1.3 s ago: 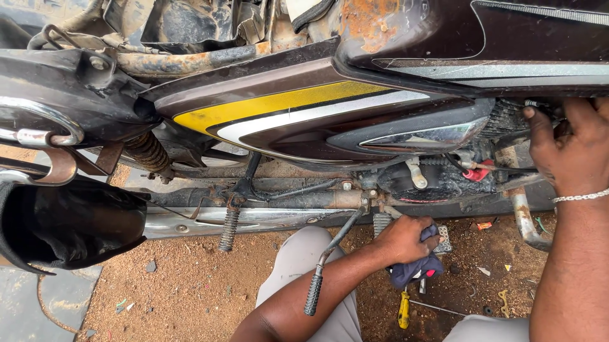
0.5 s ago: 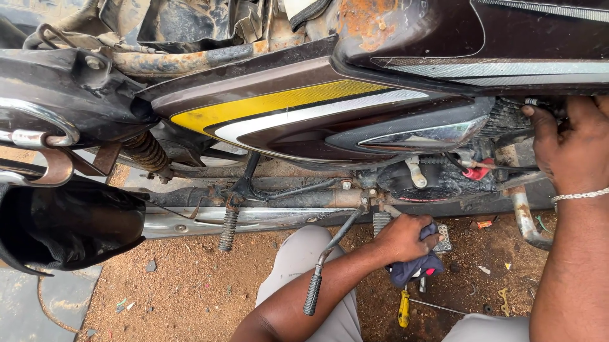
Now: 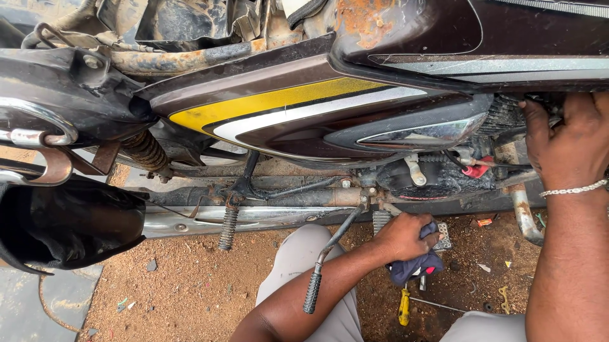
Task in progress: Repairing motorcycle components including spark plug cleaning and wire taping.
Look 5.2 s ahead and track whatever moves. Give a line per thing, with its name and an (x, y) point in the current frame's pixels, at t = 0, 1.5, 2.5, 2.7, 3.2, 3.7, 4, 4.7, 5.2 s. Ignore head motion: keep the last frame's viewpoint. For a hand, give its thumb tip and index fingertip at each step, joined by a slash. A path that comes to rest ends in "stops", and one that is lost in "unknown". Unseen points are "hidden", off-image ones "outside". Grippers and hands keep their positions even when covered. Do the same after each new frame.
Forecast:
right hand: (535, 113)/(554, 114) (520, 122)/(543, 113) (525, 123)/(539, 118) (522, 121)/(538, 115) (529, 115)/(541, 115) (528, 113)/(546, 116) (524, 111)/(550, 107) (522, 104)/(548, 103) (525, 105)/(551, 103)

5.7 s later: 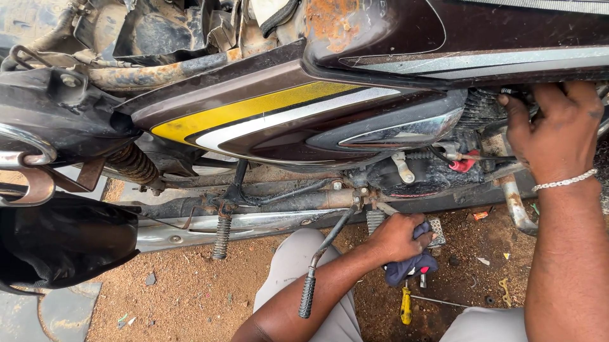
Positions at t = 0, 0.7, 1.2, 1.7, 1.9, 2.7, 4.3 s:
right hand: (512, 107)/(536, 105) (517, 103)/(530, 105) (509, 102)/(535, 102) (525, 109)/(545, 114) (519, 112)/(540, 112) (504, 105)/(528, 104) (511, 105)/(530, 95)

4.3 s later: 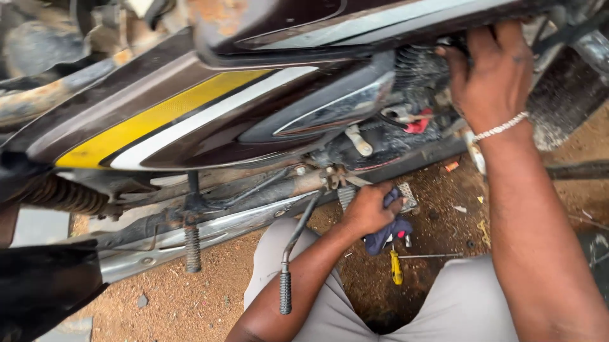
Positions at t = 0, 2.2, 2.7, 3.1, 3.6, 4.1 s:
navy cloth with red and white patches: (388, 228) (385, 218) (377, 216) (382, 214) (393, 211) (410, 203)
tubular metal spark plug socket: (407, 240) (407, 240) (407, 240) (407, 240) (408, 214) hidden
left hand: (403, 202)/(392, 196) (401, 196)/(389, 187) (394, 193)/(382, 189) (398, 189)/(390, 185) (401, 189)/(390, 187) (410, 178)/(401, 174)

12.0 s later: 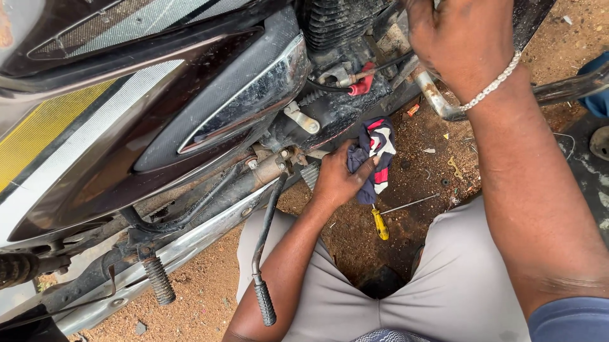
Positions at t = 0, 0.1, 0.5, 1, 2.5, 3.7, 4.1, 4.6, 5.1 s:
navy cloth with red and white patches: (374, 157) (374, 157) (374, 156) (367, 170) (371, 177) (362, 171) (361, 171) (362, 173) (366, 177)
long thin metal rod: (410, 204) (410, 204) (410, 204) (410, 204) hidden (446, 71) (450, 68) (457, 112) (389, 78)
left hand: (378, 162)/(360, 140) (377, 161)/(359, 140) (375, 160)/(357, 140) (372, 167)/(360, 158) (375, 159)/(364, 154) (362, 171)/(363, 145) (359, 172)/(363, 144) (360, 175)/(364, 148) (366, 181)/(368, 151)

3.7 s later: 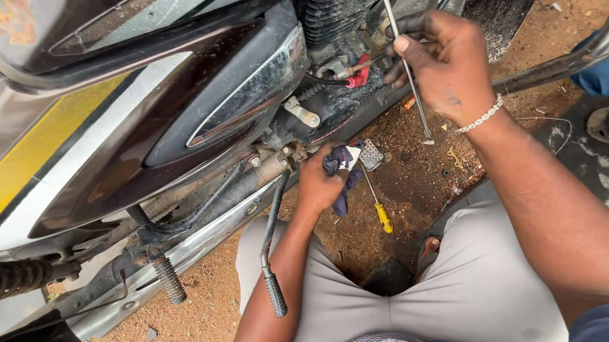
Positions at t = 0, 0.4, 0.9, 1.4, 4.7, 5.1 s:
navy cloth with red and white patches: (343, 169) (342, 168) (342, 170) (347, 174) (354, 176) (338, 185)
long thin metal rod: (409, 71) (411, 68) (420, 109) (356, 80) hidden (463, 144)
left hand: (343, 169)/(342, 144) (340, 170)/(342, 143) (341, 173)/(343, 147) (346, 178)/(347, 150) (349, 184)/(345, 153) (338, 185)/(335, 177)
right hand: (397, 41)/(395, 34) (398, 26)/(397, 19) outside (374, 8)/outside (396, 53)/(404, 56) (379, 200)/(388, 186)

